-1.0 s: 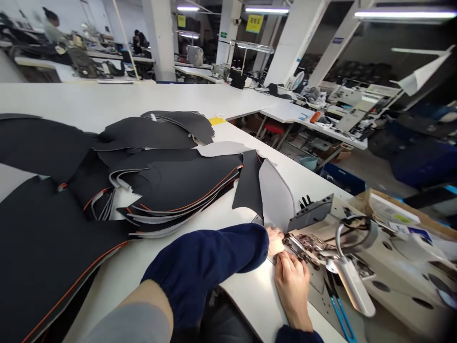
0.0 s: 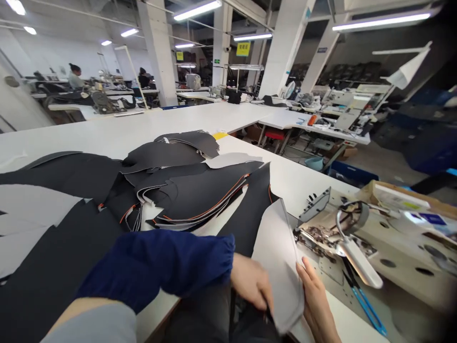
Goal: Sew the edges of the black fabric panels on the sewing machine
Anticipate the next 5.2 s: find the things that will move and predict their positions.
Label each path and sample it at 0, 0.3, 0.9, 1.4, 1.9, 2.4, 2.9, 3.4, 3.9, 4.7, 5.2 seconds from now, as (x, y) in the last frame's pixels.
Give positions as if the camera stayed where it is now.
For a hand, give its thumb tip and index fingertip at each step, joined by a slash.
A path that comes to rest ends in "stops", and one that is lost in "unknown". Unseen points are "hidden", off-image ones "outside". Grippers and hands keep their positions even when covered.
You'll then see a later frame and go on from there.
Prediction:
black and grey joined fabric panel: (263, 257) (249, 286) (255, 273) (251, 269) (250, 275) (264, 295) (267, 283) (264, 285) (264, 286) (265, 288) (269, 285)
blue thread snips: (363, 300) (363, 300) (363, 300) (363, 300) (363, 300) (371, 300) (302, 235) (296, 234) (300, 237) (304, 250) (315, 251)
left hand: (259, 330)/(264, 340) (267, 229)/(264, 222) (273, 234)/(273, 229) (283, 224)/(264, 225) (278, 223)/(262, 228) (287, 234)/(277, 241) (291, 239)/(280, 247) (291, 243)/(286, 250) (293, 246)/(286, 254) (289, 244)/(283, 253) (288, 245)/(293, 246)
right hand: (297, 263)/(297, 255) (285, 281)/(284, 260) (286, 310)/(279, 283) (283, 293)/(274, 275) (283, 300)/(275, 281) (370, 307)/(364, 314) (302, 246)/(294, 233) (297, 240)/(290, 236) (300, 242)/(293, 241) (292, 251)/(293, 248) (297, 254)/(298, 263)

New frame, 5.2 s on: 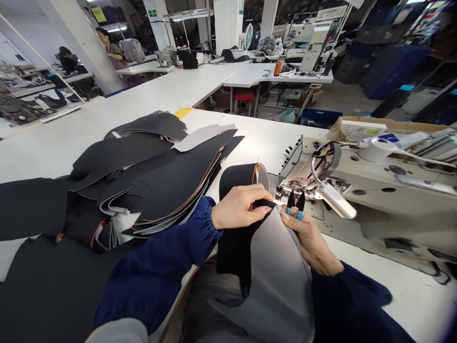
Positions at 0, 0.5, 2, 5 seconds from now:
black and grey joined fabric panel: (258, 252) (258, 254) (255, 253) outside
black panel with orange piping: (170, 181) (170, 181) (170, 181) (231, 204)
left hand: (269, 209)/(274, 208) (264, 204)/(273, 205) (261, 206)/(264, 205) (143, 180)/(149, 168)
right hand: (279, 213)/(283, 220) (278, 211)/(278, 217) (269, 216)/(266, 196) (246, 239)/(229, 227)

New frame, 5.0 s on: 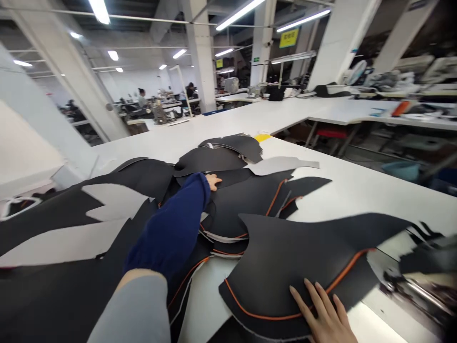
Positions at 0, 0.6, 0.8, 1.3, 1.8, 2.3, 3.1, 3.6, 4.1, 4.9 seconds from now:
black panel with orange piping: (300, 262) (286, 274) (294, 262) (330, 241) (325, 249) (327, 251) (326, 255) (319, 253) (321, 248) (325, 239)
grey-backed fabric piece: (204, 177) (221, 173) (258, 186) (294, 288) (308, 321) (318, 326) (310, 342) (320, 314) (334, 291) (344, 276)
left hand: (215, 191)/(221, 182) (218, 171)/(218, 171) (261, 167)/(259, 164) (328, 266)/(313, 252) (365, 295)/(371, 283) (384, 302)/(377, 298) outside/(378, 324) outside/(373, 321) outside/(369, 329) (365, 330)/(364, 325)
right hand: (311, 323)/(293, 291) (309, 342)/(298, 291) (309, 332)/(301, 286) (309, 342)/(310, 321) outside/(309, 328) outside/(313, 329) outside outside outside outside/(332, 338)

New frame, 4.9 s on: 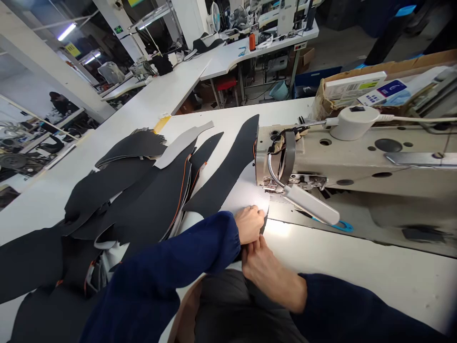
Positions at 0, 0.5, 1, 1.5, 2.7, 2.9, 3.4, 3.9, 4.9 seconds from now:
black panel with orange piping: (223, 183) (222, 177) (221, 171) (219, 169) (217, 169) (217, 168) (217, 169) (215, 170) (212, 166)
grey-backed fabric piece: (241, 200) (242, 193) (243, 186) (243, 176) (240, 167) (240, 166) (239, 162) (239, 162) (236, 158)
left hand: (257, 226)/(259, 222) (253, 226)/(257, 221) (253, 225)/(257, 220) (253, 220)/(262, 210) (253, 219)/(258, 213) (252, 216)/(257, 211) (253, 211)/(259, 206) (257, 211)/(261, 207) (266, 201)/(267, 203)
right hand: (250, 260)/(246, 247) (252, 252)/(246, 248) (251, 248)/(246, 245) (248, 239)/(245, 230) (257, 227)/(252, 217) (262, 223)/(255, 212) (266, 216)/(259, 207) stops

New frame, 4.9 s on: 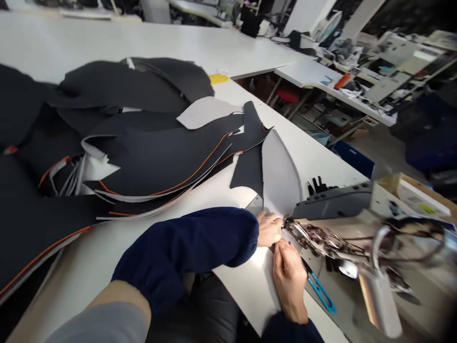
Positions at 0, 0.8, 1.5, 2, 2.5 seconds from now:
blue thread snips: (318, 289) (318, 289) (318, 289) (302, 262) (310, 273)
black panel with orange piping: (250, 164) (249, 164) (247, 163) (237, 176) (244, 176)
grey-backed fabric piece: (280, 176) (271, 170) (271, 171) (265, 201) (271, 197)
left hand: (277, 234)/(274, 234) (275, 237)/(276, 239) (275, 229)/(275, 231) (243, 260)/(242, 252) (268, 242)/(273, 240)
right hand: (276, 251)/(273, 241) (273, 246)/(272, 242) (275, 247)/(271, 239) (297, 274)/(298, 262) (313, 294)/(318, 281)

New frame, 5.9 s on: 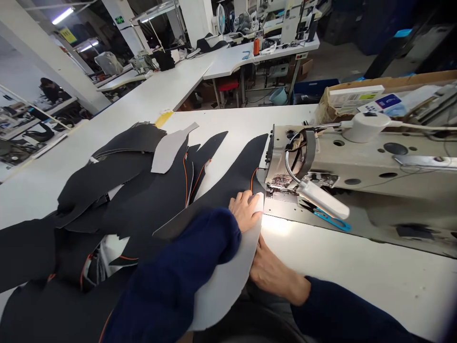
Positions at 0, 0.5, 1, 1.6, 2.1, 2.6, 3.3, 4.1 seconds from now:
black panel with orange piping: (223, 193) (224, 194) (225, 192) (233, 189) (227, 198) (225, 197) (228, 186) (230, 176)
grey-backed fabric piece: (230, 272) (231, 261) (233, 259) (242, 255) (237, 245) (238, 236) (244, 209) (248, 202)
left hand: (262, 212)/(260, 196) (262, 200)/(262, 198) (264, 200)/(265, 197) (274, 203)/(271, 197) (257, 243)/(265, 223) (262, 237)/(267, 222) (265, 227)/(267, 217) (251, 240)/(265, 222)
right hand: (247, 263)/(244, 262) (244, 268)/(240, 263) (248, 269)/(245, 265) (257, 270)/(253, 264) (248, 295)/(243, 269) (244, 303)/(242, 278) (250, 281)/(244, 263) (249, 268)/(244, 256)

